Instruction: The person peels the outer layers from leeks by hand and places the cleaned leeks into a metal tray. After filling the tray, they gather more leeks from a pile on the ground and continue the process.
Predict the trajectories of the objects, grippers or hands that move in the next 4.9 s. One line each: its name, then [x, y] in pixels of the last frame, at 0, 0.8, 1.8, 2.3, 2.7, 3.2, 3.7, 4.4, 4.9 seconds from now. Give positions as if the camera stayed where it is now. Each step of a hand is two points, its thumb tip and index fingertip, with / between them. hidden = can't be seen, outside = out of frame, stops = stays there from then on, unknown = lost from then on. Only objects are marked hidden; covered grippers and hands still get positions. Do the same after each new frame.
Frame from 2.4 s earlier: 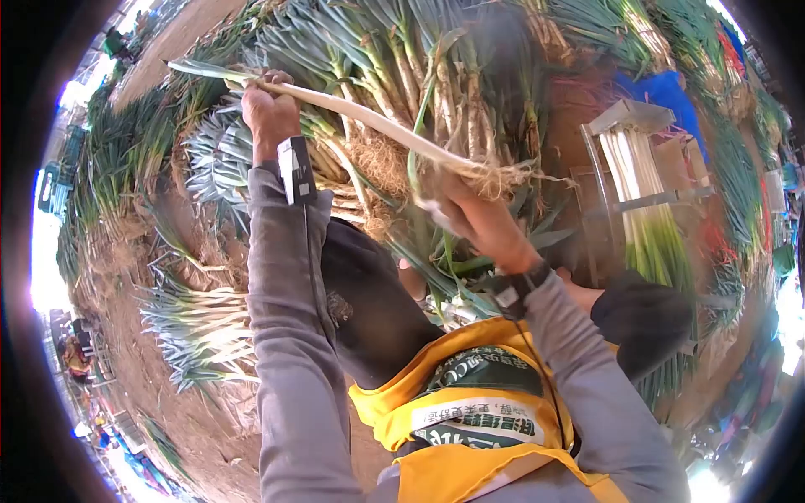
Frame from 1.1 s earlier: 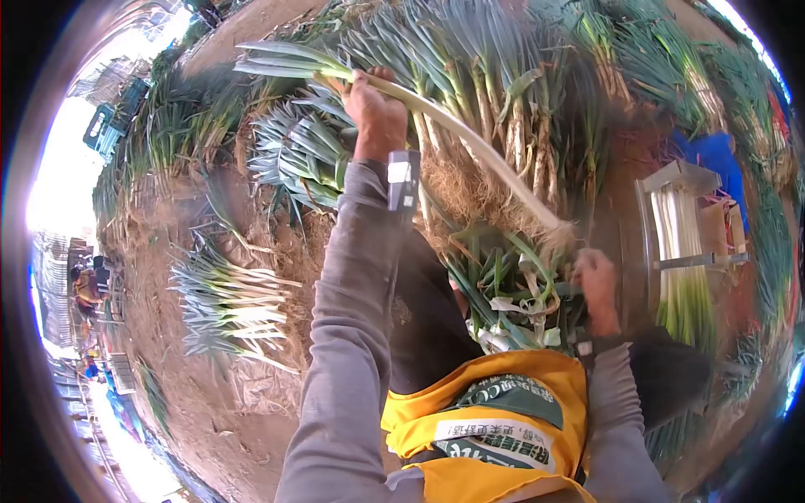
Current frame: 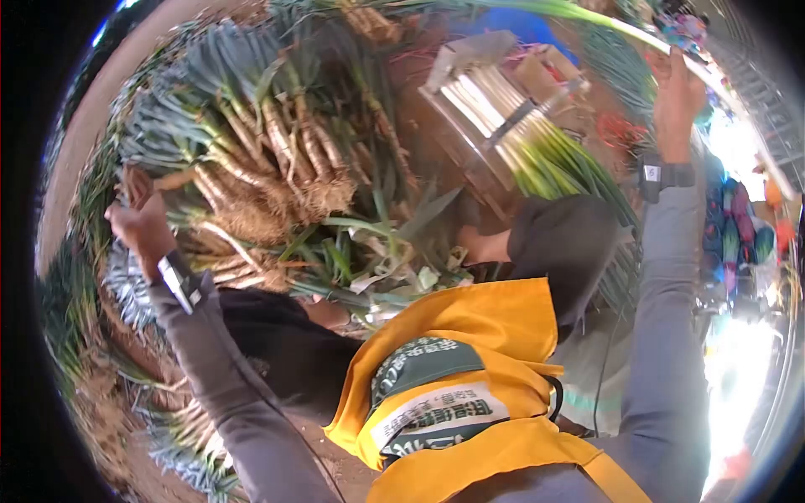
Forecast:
long leek with white stalk: hidden [300, 96] [268, 99] [270, 122] [315, 132] [314, 87] [265, 100] [218, 154] [217, 147]
left hand: [115, 197]/[126, 171] [187, 127]/[195, 122] [162, 155]/[174, 144] [238, 108]/[263, 110] [281, 111]/[272, 81] [255, 68]/[289, 60] [241, 90]/[241, 78] [165, 103]/[178, 91] [164, 110]/[183, 96]
right hand: [669, 51]/[664, 46] [522, 109]/[519, 103] [282, 127]/[289, 133] [337, 244]/[330, 216] [351, 196]/[351, 162] [324, 101]/[332, 80] [351, 175]/[351, 175] [266, 184]/[267, 141] [238, 130]/[239, 121]

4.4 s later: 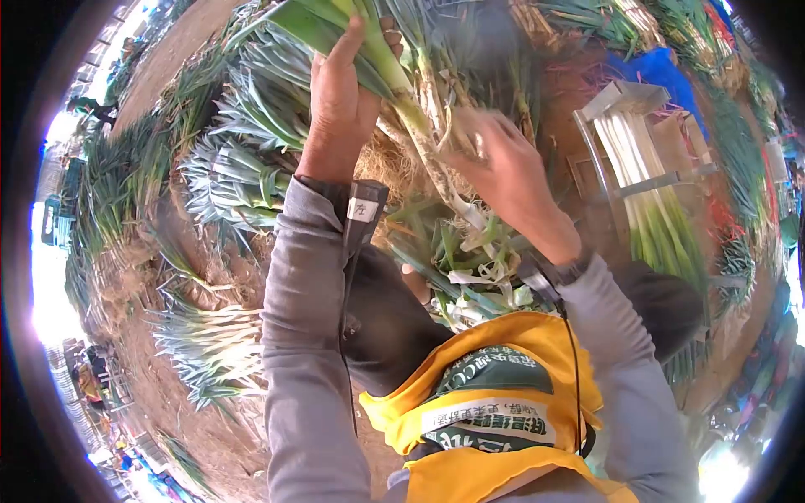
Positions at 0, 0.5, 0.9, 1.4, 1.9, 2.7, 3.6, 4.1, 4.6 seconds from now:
long leek with white stalk: [402, 101] [401, 93] [345, 107] [431, 96] [436, 109] [420, 87] [430, 89] [350, 90] [367, 97]
left hand: [354, 18]/[369, 12] [344, 25]/[369, 21] [304, 57]/[312, 48] [391, 38]/[409, 29] [414, 36]/[406, 29] [355, 29]/[372, 31] [412, 54]/[409, 40] [263, 30]/[301, 23] [278, 50]/[299, 36]
right hand: [448, 156]/[463, 113] [431, 86]/[429, 76] [519, 255]/[519, 245] [414, 64]/[421, 48] [434, 104]/[435, 90] [456, 147]/[451, 146] [472, 160]/[462, 156] [527, 226]/[527, 216] [447, 195]/[454, 183]

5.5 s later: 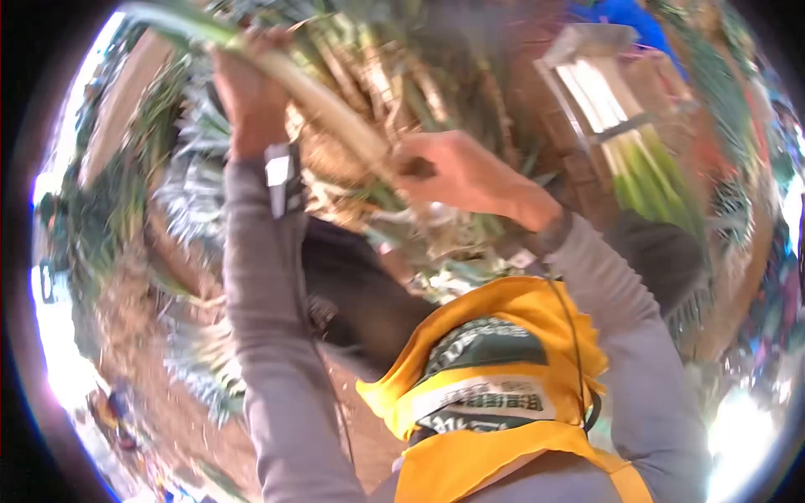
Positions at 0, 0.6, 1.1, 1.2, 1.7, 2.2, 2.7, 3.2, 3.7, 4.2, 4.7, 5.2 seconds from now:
long leek with white stalk: [296, 82] [296, 83] [295, 91] [303, 83] [360, 74] [372, 92] [380, 82] [289, 105] [277, 114] [274, 115] [272, 112] [294, 97]
left hand: [230, 42]/[245, 31] [207, 49]/[234, 43] [211, 51]/[222, 51] [218, 45]/[229, 44] [282, 19]/[303, 1] [305, 7]/outside [328, 33]/[317, 14] [217, 59]/[200, 58] [199, 75]/[167, 86] [205, 73]/[170, 85] [196, 80]/[180, 83] [218, 60]/[238, 50]
right hand: [399, 186]/[397, 171] [399, 143]/[399, 130] [392, 114]/[386, 105] [371, 97]/[369, 94] [324, 51]/[331, 18] [330, 33]/[347, 20] [329, 40]/[337, 24] [441, 139]/[424, 123] [458, 196]/[456, 178] [370, 171]/[374, 165] [380, 158]/[383, 150] [375, 135]/[380, 138]

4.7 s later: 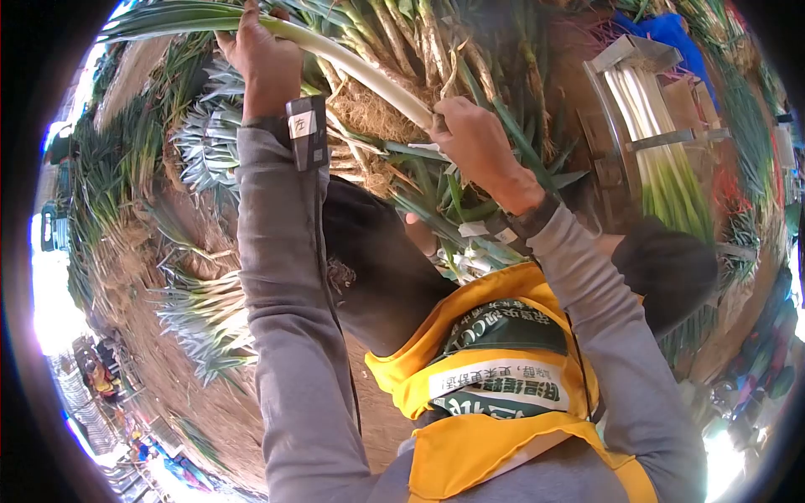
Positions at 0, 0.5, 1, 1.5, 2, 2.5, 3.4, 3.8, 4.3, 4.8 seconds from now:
long leek with white stalk: [333, 53] [361, 42] [382, 47] [380, 45] [354, 54] [324, 67] [330, 76] [319, 64] [354, 28] [387, 41]
white strip of leek skin: hidden hidden hidden hidden hidden hidden [435, 122] [478, 137] stops
left hand: [254, 9]/[234, 11] outside outside outside outside [215, 25]/[244, 13] [235, 46]/[258, 41] [220, 35]/[236, 33] outside outside
right hand: [438, 120]/[441, 112] [441, 94]/[442, 99] [463, 108]/[465, 99] [502, 109]/[490, 114] [456, 149]/[452, 121] [495, 175]/[492, 163] [495, 168]/[491, 190] [507, 195]/[502, 193] [453, 103]/[455, 81] [502, 120]/[499, 115]

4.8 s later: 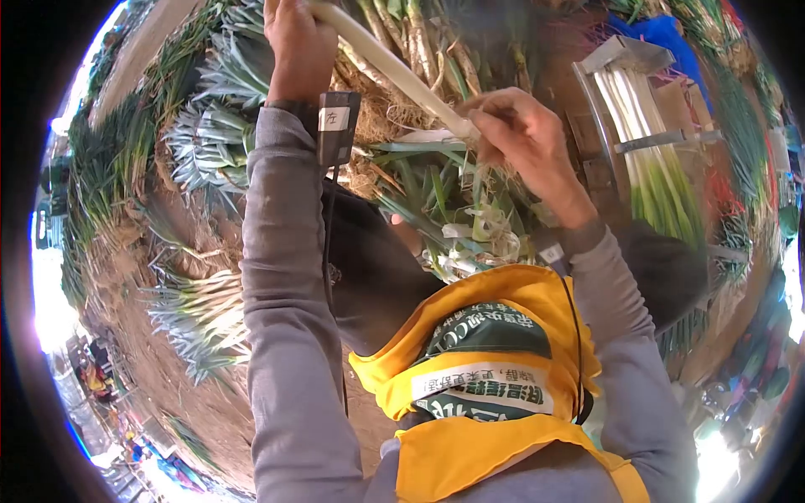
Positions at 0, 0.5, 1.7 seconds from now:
left hand: outside [259, 4]/outside outside
right hand: [478, 121]/[476, 116] [475, 143]/[478, 120] [494, 219]/[503, 213]

